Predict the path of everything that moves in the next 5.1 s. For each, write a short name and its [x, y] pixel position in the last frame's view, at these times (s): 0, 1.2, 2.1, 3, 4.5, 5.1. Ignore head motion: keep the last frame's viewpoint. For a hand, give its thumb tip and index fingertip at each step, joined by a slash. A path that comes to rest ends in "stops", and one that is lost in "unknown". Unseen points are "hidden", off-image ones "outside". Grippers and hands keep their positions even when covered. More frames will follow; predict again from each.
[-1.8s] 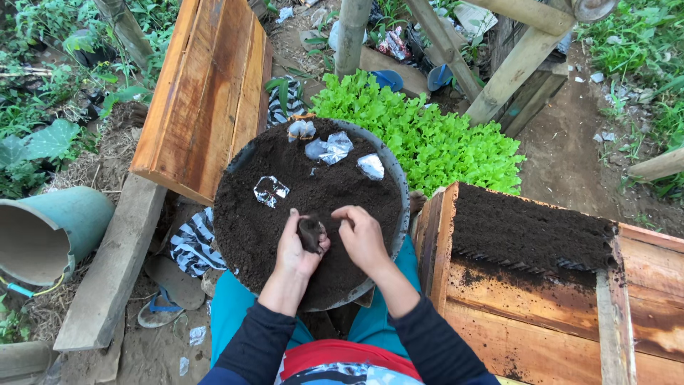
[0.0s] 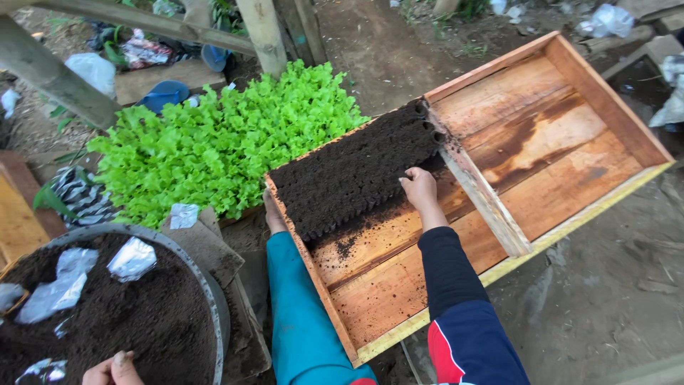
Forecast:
small clear plastic seedling bag: hidden [140, 297] [153, 373] [128, 379] outside [120, 381]
left hand: [121, 351]/[128, 362] outside [107, 384]/[140, 381] outside outside [129, 377]/[138, 365]
right hand: [404, 176]/[407, 176] [151, 295]/[155, 293] [158, 352]/[160, 359] outside/[89, 380] [86, 362]/[87, 340] [87, 372]/[71, 349]

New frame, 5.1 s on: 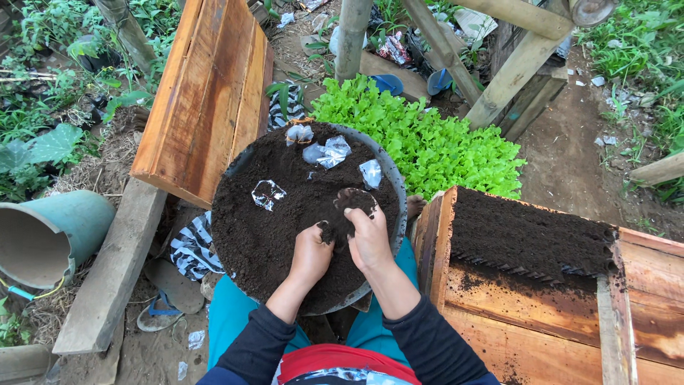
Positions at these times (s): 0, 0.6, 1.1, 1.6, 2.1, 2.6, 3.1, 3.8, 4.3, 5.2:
small clear plastic seedling bag: [325, 232] [321, 227] [312, 232] [322, 239] [330, 232] [566, 265] [574, 277] hidden hidden hidden
small clear plastic seedling bag: hidden hidden hidden hidden hidden hidden hidden [371, 173] [364, 220] [353, 234]
left hand: [332, 234]/[339, 233] [321, 223]/[332, 222] [304, 203]/[311, 220] [294, 218]/[321, 226] [299, 211]/[328, 217] [298, 219]/[305, 222] unknown
right hand: [343, 211]/[345, 192] [340, 252]/[338, 246] [321, 258]/[319, 240] [331, 202]/[343, 190] [338, 233]/[347, 219] [564, 260]/[571, 262] [575, 274]/[569, 282] [378, 192]/[374, 190] [373, 220]/[372, 218] [365, 226]/[363, 233]

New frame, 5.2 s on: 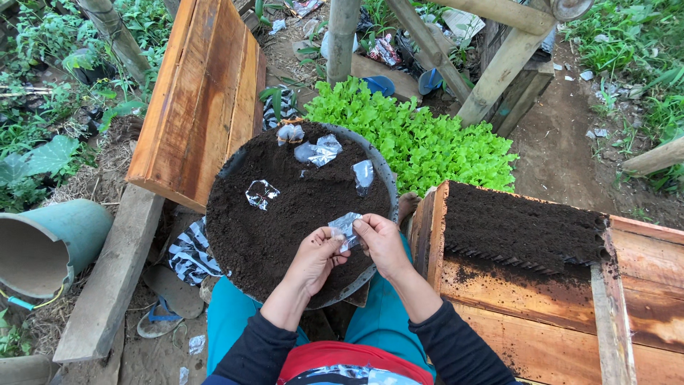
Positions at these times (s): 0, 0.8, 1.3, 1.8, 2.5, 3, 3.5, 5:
small clear plastic seedling bag: [344, 230] [332, 242] [291, 226] [304, 240] [316, 237] [318, 235] [308, 228] [293, 230]
left hand: [342, 235]/[340, 234] [329, 240]/[332, 236] [281, 228]/[286, 211] [296, 230]/[304, 215] [320, 239]/[327, 239] [320, 236]/[326, 239] [300, 224]/[309, 219] [281, 203]/[292, 216]
right hand: [355, 221]/[354, 228] [343, 246]/[338, 237] [297, 223]/[305, 204] [330, 198]/[326, 195] [330, 205]/[331, 189] [336, 230]/[328, 220] [324, 259]/[335, 244] [297, 246]/[304, 221]

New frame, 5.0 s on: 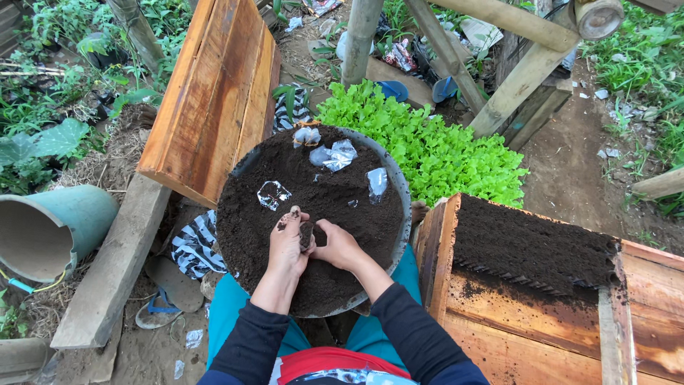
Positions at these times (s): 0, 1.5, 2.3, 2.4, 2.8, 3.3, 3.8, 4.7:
small clear plastic seedling bag: [306, 235] [562, 268] hidden hidden hidden hidden hidden hidden
small clear plastic seedling bag: hidden hidden hidden hidden [374, 187] [345, 237] [341, 238] [330, 244]
left hand: [296, 207]/[306, 221] [307, 213]/[315, 217] [306, 220]/[309, 224] [309, 223]/[312, 225] [303, 247]/[296, 249] [322, 234]/[322, 225] [337, 242]/[339, 240] [329, 244]/[329, 233]
right hand: [308, 251]/[315, 225] [559, 267]/[568, 270] [566, 276]/[571, 271] [536, 247]/[543, 241] [365, 217]/[367, 214] [355, 234]/[353, 231] [353, 232]/[354, 234] [334, 249]/[331, 248]

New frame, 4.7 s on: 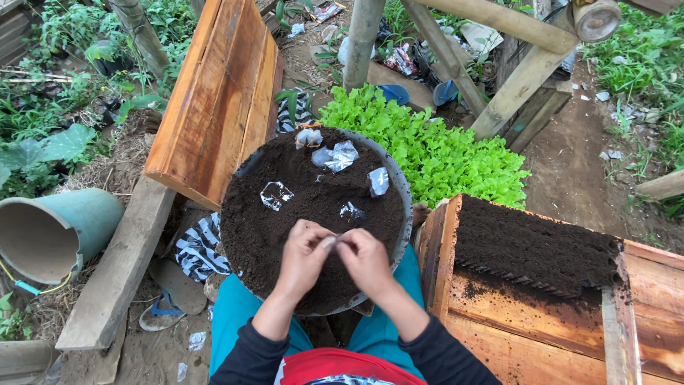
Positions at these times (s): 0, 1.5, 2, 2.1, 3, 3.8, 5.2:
small clear plastic seedling bag: [333, 240] [321, 237] [313, 232] [312, 233] [323, 232] [309, 243] [489, 229]
left hand: [332, 240]/[332, 230] [327, 243]/[335, 233] [309, 233]/[318, 226] [308, 228]/[315, 223] [319, 237]/[333, 228] [296, 213]/[307, 224] [317, 215]/[323, 218]
right hand: [337, 245]/[334, 243] [341, 222]/[342, 204] [349, 254]/[356, 248] [333, 272]/[344, 251] [338, 253]/[333, 249] [310, 252]/[307, 229] [483, 234]/[493, 229]

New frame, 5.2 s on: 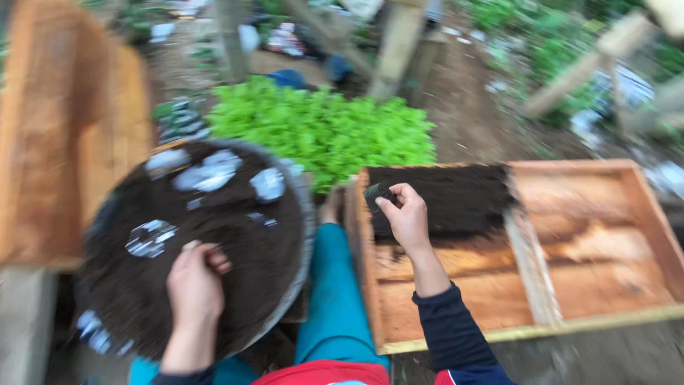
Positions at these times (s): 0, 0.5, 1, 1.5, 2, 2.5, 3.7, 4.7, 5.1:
small clear plastic seedling bag: [378, 197] [499, 216] hidden hidden hidden hidden hidden hidden hidden
small clear plastic seedling bag: [262, 219] [262, 219] [262, 219] [244, 226] [209, 253] [217, 255] [210, 273] [179, 291] [210, 274]
left hand: [199, 250]/[208, 251] [341, 192]/[345, 193] [194, 266]/[207, 265] [153, 294]/[174, 291] [206, 272]/[191, 257] [203, 254]/[207, 254] [209, 271]/[212, 270] [168, 280]/[173, 262] [218, 275]/[223, 273]
right hand: [375, 204]/[382, 196] [490, 216]/[495, 216] [460, 195]/[464, 187] [239, 242]/[254, 234] [208, 258]/[202, 254] [222, 244]/[227, 246] [220, 279]/[210, 263] [201, 249]/[197, 238] [203, 230]/[202, 210]

